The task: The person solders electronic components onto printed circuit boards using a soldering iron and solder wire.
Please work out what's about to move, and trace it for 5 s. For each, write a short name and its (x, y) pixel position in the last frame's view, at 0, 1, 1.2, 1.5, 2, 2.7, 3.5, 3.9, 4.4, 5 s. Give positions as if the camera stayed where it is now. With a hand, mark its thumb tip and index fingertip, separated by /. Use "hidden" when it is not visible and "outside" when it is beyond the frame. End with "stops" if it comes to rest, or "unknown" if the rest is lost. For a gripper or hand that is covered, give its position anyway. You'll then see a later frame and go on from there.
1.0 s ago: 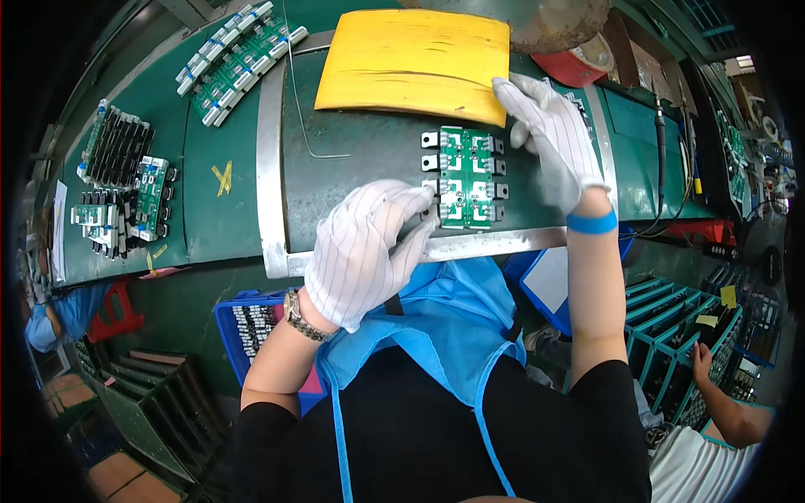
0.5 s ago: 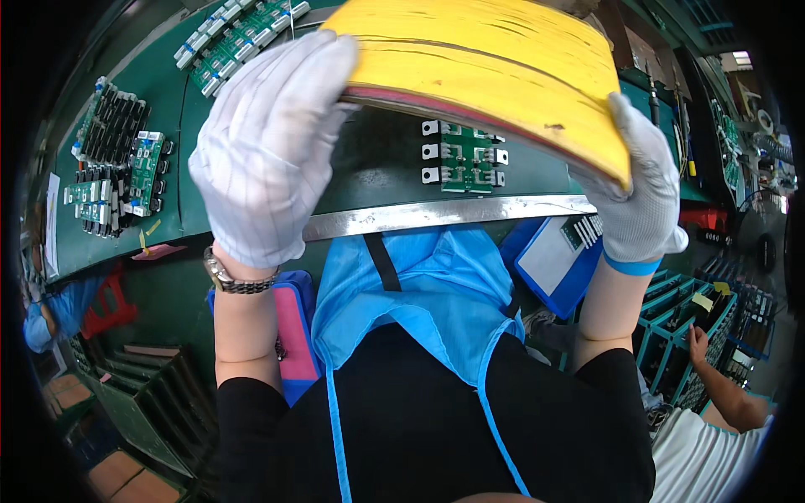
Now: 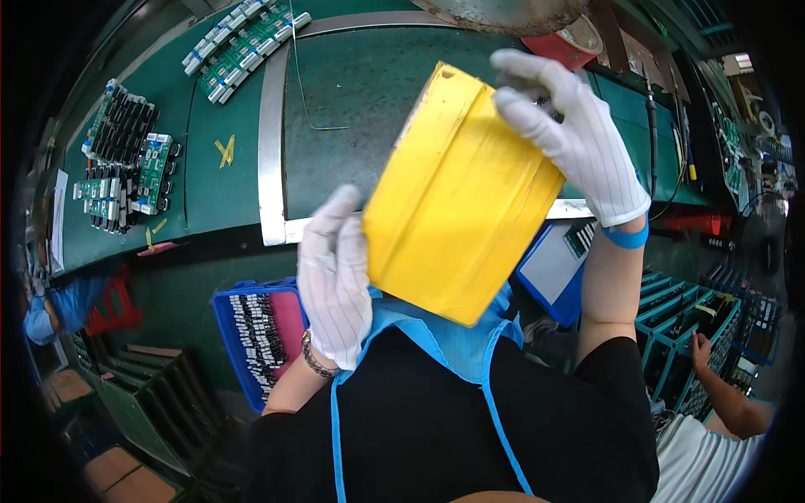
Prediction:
yellow rectangular pad: (458, 195) (463, 181) (461, 180) (461, 184) (448, 184) (481, 153) (423, 120) (419, 113) (425, 117) (425, 117)
left hand: (349, 225)/(351, 202) (464, 239)/(484, 191) (462, 237)/(483, 187) (449, 242)/(477, 192) (439, 248)/(466, 191) (449, 267)/(480, 208) (344, 135)/(385, 106) (354, 158)/(386, 129) (376, 184)/(396, 118) (432, 161)/(452, 69)
right hand: (513, 84)/(516, 58) (432, 137)/(457, 90) (430, 142)/(456, 88) (424, 141)/(457, 108) (412, 153)/(438, 119) (491, 152)/(494, 75) (497, 154)/(494, 145) (495, 141)/(483, 120) (525, 117)/(520, 95) (474, 163)/(492, 83)

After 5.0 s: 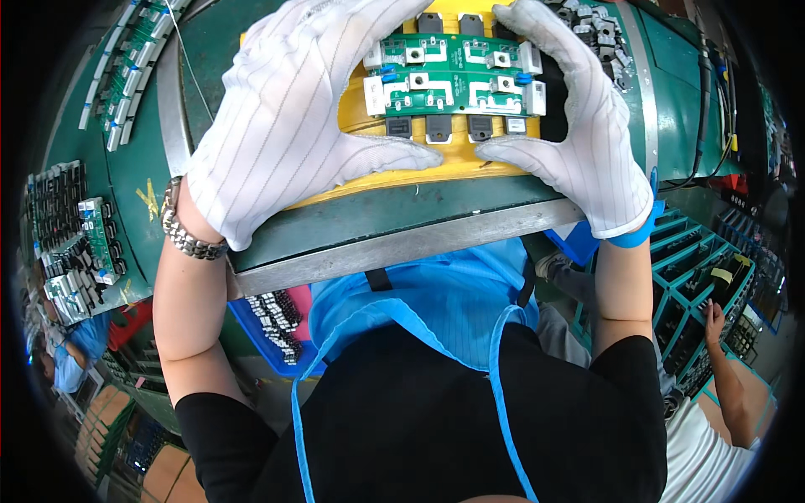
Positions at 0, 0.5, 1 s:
left hand: (415, 154)/outside (407, 150)/(423, 4) (428, 142)/(449, 7)
right hand: (484, 147)/(508, 15) (482, 149)/(524, 19) (482, 152)/(522, 20)

